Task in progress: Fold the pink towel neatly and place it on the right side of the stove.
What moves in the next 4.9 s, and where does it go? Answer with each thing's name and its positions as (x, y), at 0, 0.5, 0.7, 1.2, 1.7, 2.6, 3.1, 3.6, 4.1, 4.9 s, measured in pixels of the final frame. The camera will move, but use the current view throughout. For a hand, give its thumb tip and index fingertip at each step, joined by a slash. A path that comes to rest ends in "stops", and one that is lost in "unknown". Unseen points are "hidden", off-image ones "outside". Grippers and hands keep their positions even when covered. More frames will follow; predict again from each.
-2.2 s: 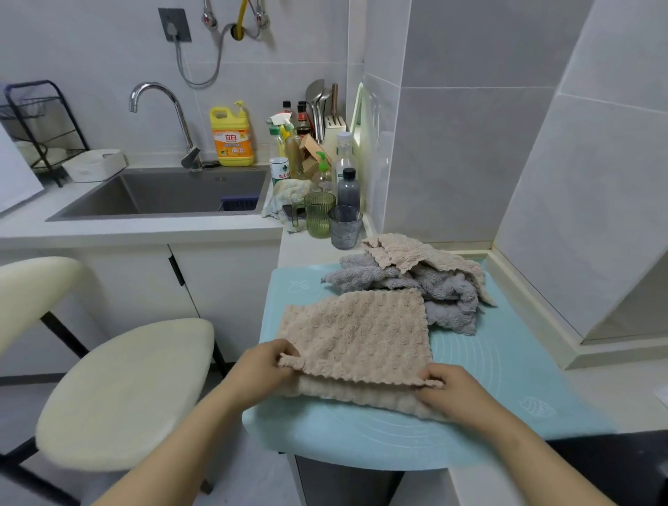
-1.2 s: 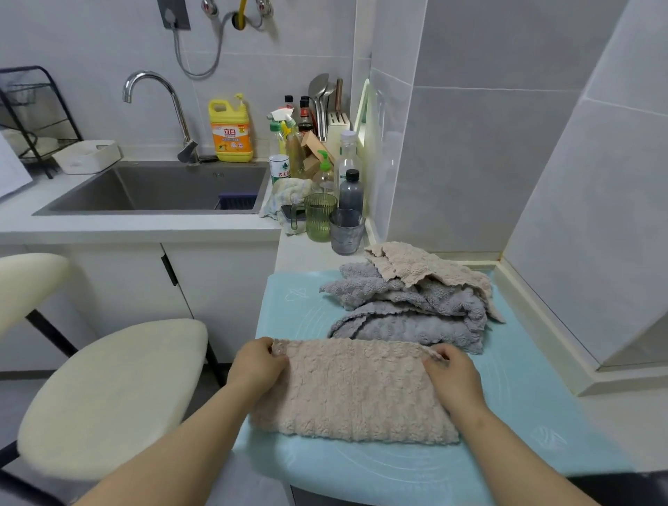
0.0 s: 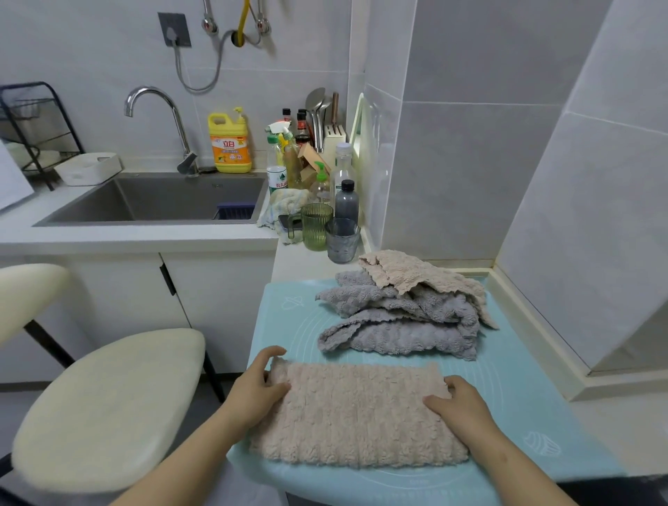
pink textured towel: (358, 414) (360, 409) (359, 408) (358, 401) (305, 409) (307, 406) (306, 405) (308, 406) (320, 407) outside
left hand: (287, 380)/(289, 355) (316, 390)/(306, 370) (333, 414)/(334, 369) (332, 422)/(349, 408) (267, 324)/(306, 357) (303, 392)/(300, 354) (298, 405)/(291, 406) (305, 396)/(268, 390) (295, 386)/(283, 386) outside
right hand: (424, 397)/(434, 388) (423, 388)/(435, 374) (414, 404)/(427, 402) (418, 388)/(426, 388) (312, 353)/(308, 351) (311, 393)/(313, 357) (309, 402)/(319, 365) (323, 402)/(347, 369) (333, 404)/(330, 386) outside

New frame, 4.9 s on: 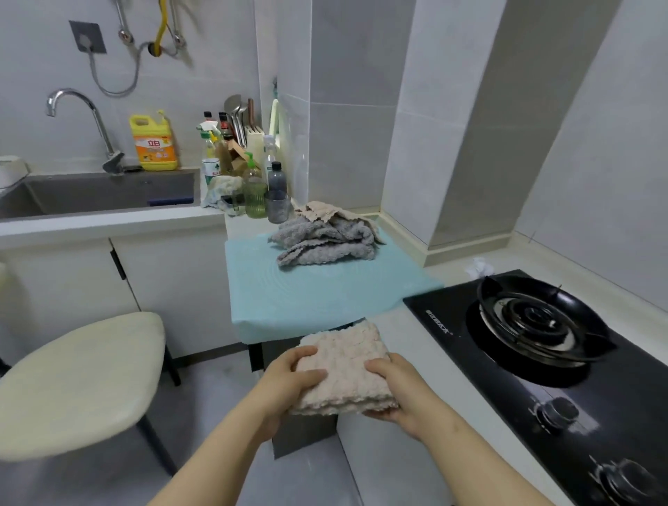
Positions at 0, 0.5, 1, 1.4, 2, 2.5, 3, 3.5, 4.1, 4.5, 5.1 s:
pink textured towel: (342, 368) (583, 492) outside hidden outside outside outside outside outside outside hidden
left hand: (326, 371)/(320, 348) outside/(572, 462) unknown
right hand: (364, 366)/(361, 357) outside unknown

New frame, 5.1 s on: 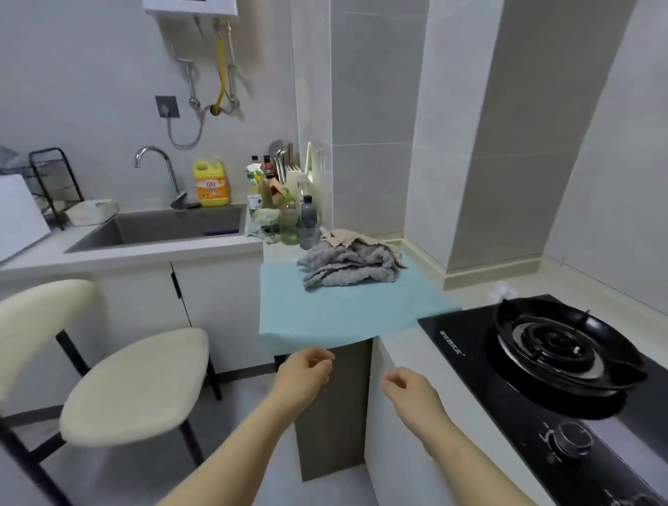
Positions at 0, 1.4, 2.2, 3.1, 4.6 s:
pink textured towel: (355, 239) (349, 235) (354, 203) (329, 309) (341, 289)
pile of gray towels: (348, 265) (348, 265) (348, 265) (348, 265) (383, 240)
left hand: (325, 359)/(334, 356) (330, 235)/(332, 231) (325, 198)/(325, 191) (288, 278)/(292, 277) (361, 245)/(363, 235)
right hand: (383, 379)/(375, 380) (356, 239)/(353, 228) (380, 191)/(376, 184) (355, 281)/(351, 277) (390, 255)/(399, 246)

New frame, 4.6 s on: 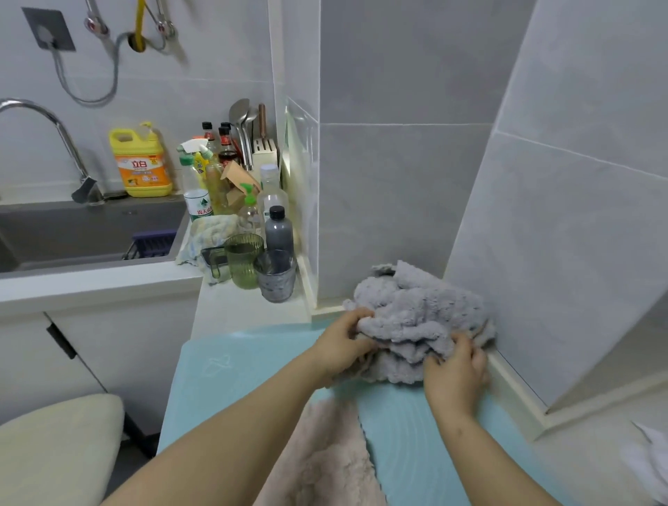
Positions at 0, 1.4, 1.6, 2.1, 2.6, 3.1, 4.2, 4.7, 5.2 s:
pink textured towel: (329, 459) (285, 465) (282, 463) (279, 505) outside (277, 490) outside (285, 500) (284, 500)
pile of gray towels: (415, 321) (424, 343) stops
left hand: (373, 341)/(377, 317) (194, 389)/(197, 389) (189, 377)/(209, 330) outside outside outside (178, 463)/(177, 473) (191, 445)/(175, 458) (210, 453)/(186, 460)
right hand: (429, 360)/(446, 338) (340, 366)/(339, 365) (330, 373)/(329, 334) outside/(333, 501) outside/(330, 503) outside (383, 462)/(383, 469) (379, 429)/(375, 440) (358, 447)/(386, 435)

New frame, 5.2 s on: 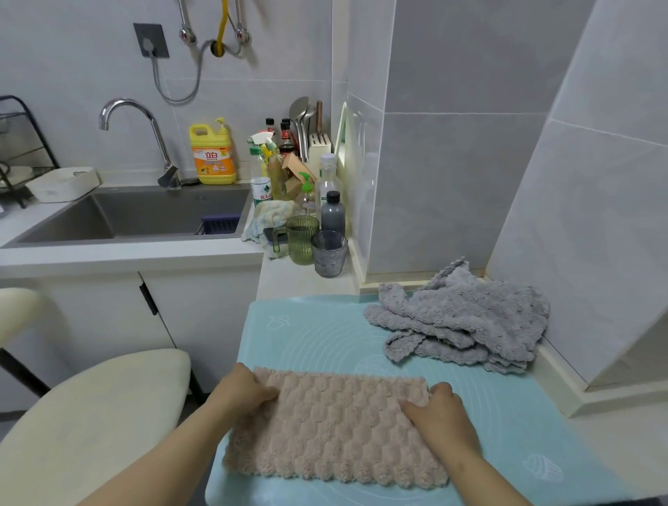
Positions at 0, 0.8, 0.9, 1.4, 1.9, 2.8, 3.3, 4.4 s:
pink textured towel: (336, 427) (367, 402) (367, 402) (356, 400) (343, 399) (322, 400) (317, 399) (327, 438)
left hand: (275, 385)/(258, 385) (308, 404)/(309, 384) (303, 405)/(302, 389) (324, 362)/(320, 382) (345, 368)/(333, 368) (314, 371)/(312, 343) (299, 399)/(300, 405) (304, 413)/(299, 416)
right hand: (400, 396)/(425, 392) (428, 404)/(444, 372) (431, 417)/(443, 370) (413, 375)/(423, 338) (372, 372)/(380, 347) (331, 376)/(331, 348) (317, 393)/(329, 362) (348, 440)/(347, 420)

